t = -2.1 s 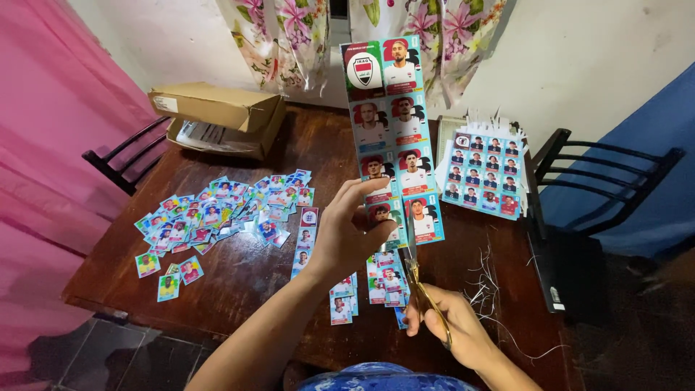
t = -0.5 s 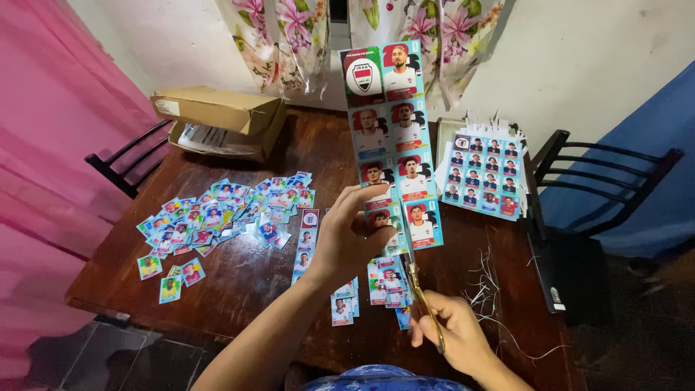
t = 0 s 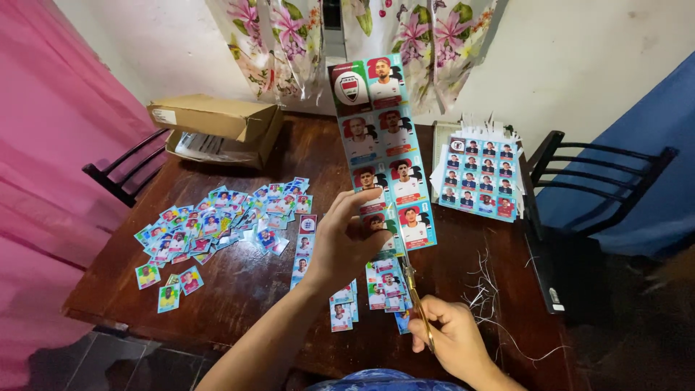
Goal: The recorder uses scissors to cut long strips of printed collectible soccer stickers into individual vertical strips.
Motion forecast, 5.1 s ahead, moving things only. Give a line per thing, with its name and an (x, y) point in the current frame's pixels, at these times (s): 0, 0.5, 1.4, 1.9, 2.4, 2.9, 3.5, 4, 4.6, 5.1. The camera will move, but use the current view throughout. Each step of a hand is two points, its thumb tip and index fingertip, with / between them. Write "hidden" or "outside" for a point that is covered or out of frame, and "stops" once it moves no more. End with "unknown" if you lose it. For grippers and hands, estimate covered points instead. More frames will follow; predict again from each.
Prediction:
Iraq sticker strip with white-shirted players: (383, 155) (380, 168) (389, 207) (388, 206) (384, 218) (391, 243) (389, 250) stops
left hand: (387, 236)/(381, 193) (363, 217)/(361, 178) (376, 248)/(372, 208) (374, 250)/(370, 207) (361, 233)/(361, 195) (376, 254)/(374, 219) (377, 259)/(377, 219) (378, 264)/(379, 222) stops
right hand: (410, 322)/(415, 330) (425, 330)/(417, 339) (403, 317)/(406, 328) (401, 319)/(407, 327) (405, 327)/(410, 336) (408, 310)/(394, 309) (411, 299)/(389, 291) (403, 306)/(391, 294) (400, 310)/(405, 316) (398, 311)/(410, 319)

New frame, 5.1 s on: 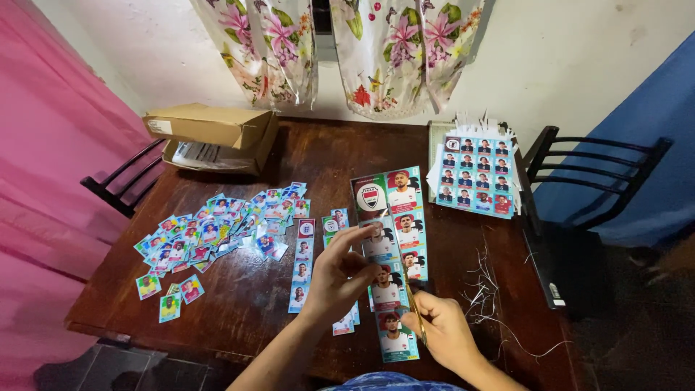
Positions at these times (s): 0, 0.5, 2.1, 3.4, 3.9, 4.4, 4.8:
gold-handled scissors: (408, 290) (411, 286) (351, 297) hidden hidden (539, 290) (480, 250)
Iraq sticker strip with white-shirted players: (388, 258) (391, 264) (332, 297) (319, 261) stops
Japan sticker sheet with navy-shirted players: (476, 175) (476, 175) (476, 175) (476, 175) (475, 161) (472, 171) (408, 234)
left hand: (375, 272)/(375, 229) (379, 274)/(379, 232) (328, 296)/(324, 266) (449, 204)/(459, 171) (446, 192)/(446, 190) (431, 196)/(434, 187) (370, 277)/(378, 266)
right hand: (400, 315)/(412, 322) (406, 309)/(412, 313) (341, 296)/(345, 309) unknown

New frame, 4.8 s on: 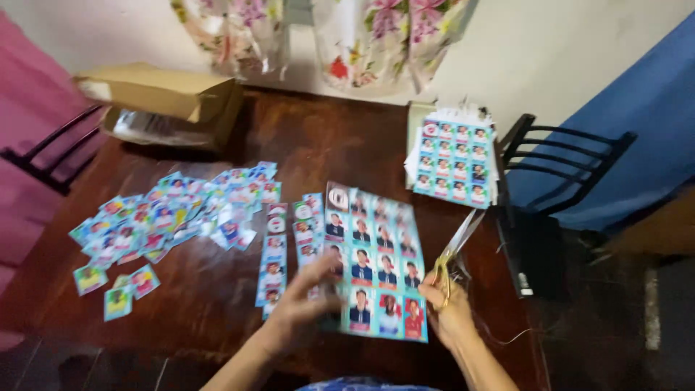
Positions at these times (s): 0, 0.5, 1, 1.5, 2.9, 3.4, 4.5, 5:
gold-handled scissors: (447, 256) (397, 236) (356, 292) (347, 279) (353, 283) (358, 279) (353, 278) (356, 284)
Japan sticker sheet with navy-shirted players: (374, 261) (302, 236) (241, 160) (254, 156) (261, 155) (262, 155) (262, 173) (284, 209)
left hand: (330, 301)/(338, 291) (278, 279)/(272, 246) (238, 221)/(218, 184) (246, 221)/(228, 181) (250, 224)/(232, 182) (251, 225)/(232, 185) (250, 230)/(234, 191) (264, 261)/(252, 220)
right hand: (424, 288)/(427, 284) (378, 269)/(383, 266) (357, 330)/(359, 329) (360, 315)/(344, 314) (367, 321)/(346, 313) (356, 317)/(357, 319) (373, 306)/(362, 321) (351, 304)/(350, 315)

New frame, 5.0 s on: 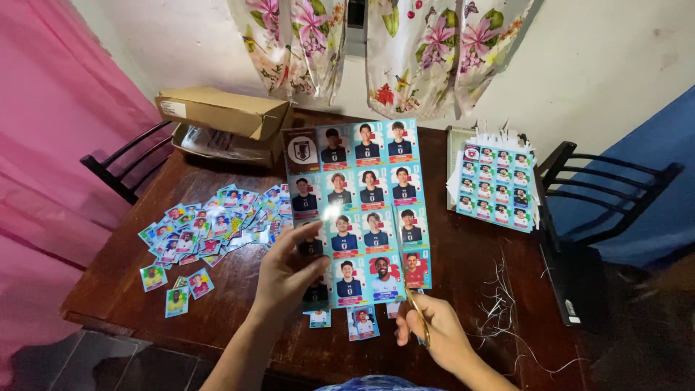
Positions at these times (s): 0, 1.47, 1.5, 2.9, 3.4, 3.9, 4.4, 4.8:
gold-handled scissors: (409, 293) (406, 281) (405, 281) (407, 292) (413, 273) (410, 269) (408, 272) (394, 266)
Japan sticker sheet with navy-shirted players: (358, 213) (361, 234) (361, 235) (366, 247) (372, 256) (370, 257) (371, 260) (353, 262)
left hand: (328, 262)/(320, 224) (329, 280)/(323, 245) (330, 281)/(325, 246) (340, 291)/(333, 255) (342, 300)/(338, 266) (343, 300)/(338, 266) (343, 301)/(339, 268) (339, 297)/(335, 267)
right hand: (406, 311)/(401, 324) (404, 293)/(394, 303) (402, 290)/(393, 301) (394, 302)/(406, 315) (403, 281)/(399, 286) (398, 277)/(402, 290) (397, 276)/(401, 289) (383, 267)/(392, 283)

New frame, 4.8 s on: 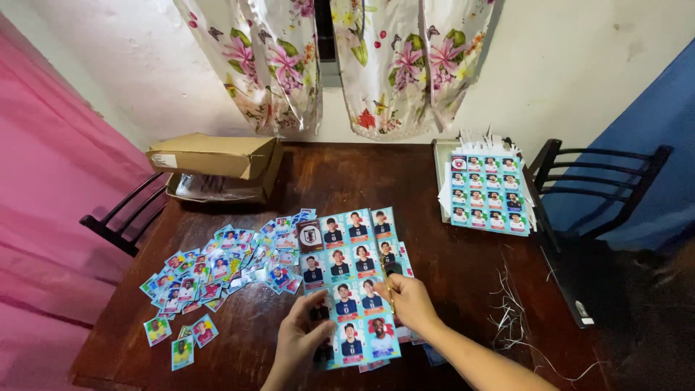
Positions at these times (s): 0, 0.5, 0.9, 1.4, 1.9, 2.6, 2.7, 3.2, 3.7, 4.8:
gold-handled scissors: (387, 282) (389, 307) (390, 284) (390, 283) (390, 283) (393, 284) (391, 284) (390, 285) (393, 293) (390, 301)
Japan sticker sheet with navy-shirted players: (343, 285) (281, 201) (324, 164) (331, 168) (330, 166) (330, 163) (330, 164) (334, 165) (332, 174) (328, 188)
left hand: (333, 323)/(326, 293) (281, 247)/(266, 217) (320, 218)/(304, 182) (329, 223)/(312, 186) (329, 223)/(313, 186) (329, 223)/(313, 187) (330, 224)/(314, 187) (331, 226)/(315, 189) (332, 233)/(316, 197) (326, 243)/(310, 209)
right hand: (376, 285)/(387, 300) (397, 346)/(401, 350) (402, 316)/(392, 327) (403, 310)/(394, 323) (404, 312)/(393, 323) (415, 315)/(391, 324) (414, 316)/(390, 325) (411, 316)/(390, 324) (400, 327)/(397, 334) (394, 332)/(398, 341)

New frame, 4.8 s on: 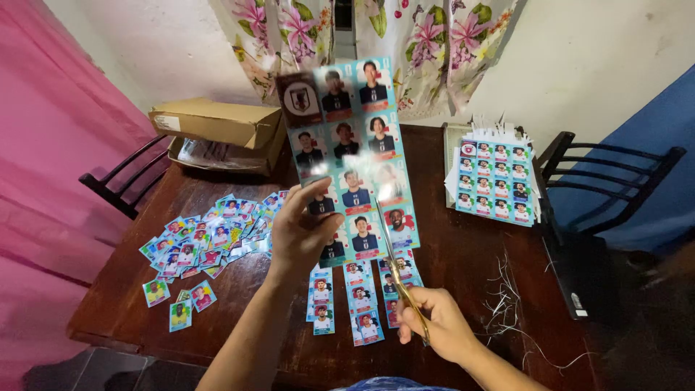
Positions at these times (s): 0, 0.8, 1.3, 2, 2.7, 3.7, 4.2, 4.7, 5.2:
Japan sticker sheet with navy-shirted players: (349, 163) (354, 204) (358, 210) (359, 208) (368, 232) (369, 242) (373, 250) (377, 257) (374, 258)
left hand: (341, 218)/(329, 182) (345, 251)/(335, 217) (351, 259)/(342, 225) (350, 259)/(341, 224) (359, 283)/(352, 246) (359, 292)/(350, 255) (362, 299)/(353, 261) (366, 308)/(360, 271) (366, 309)/(360, 272)
right hand: (400, 310)/(402, 319) (395, 302)/(394, 319) (390, 311)/(395, 323) (387, 312)/(398, 326) (400, 289)/(387, 291) (390, 301)/(393, 304) (394, 292)/(388, 294) (395, 282)/(390, 283) (393, 284)/(396, 291)

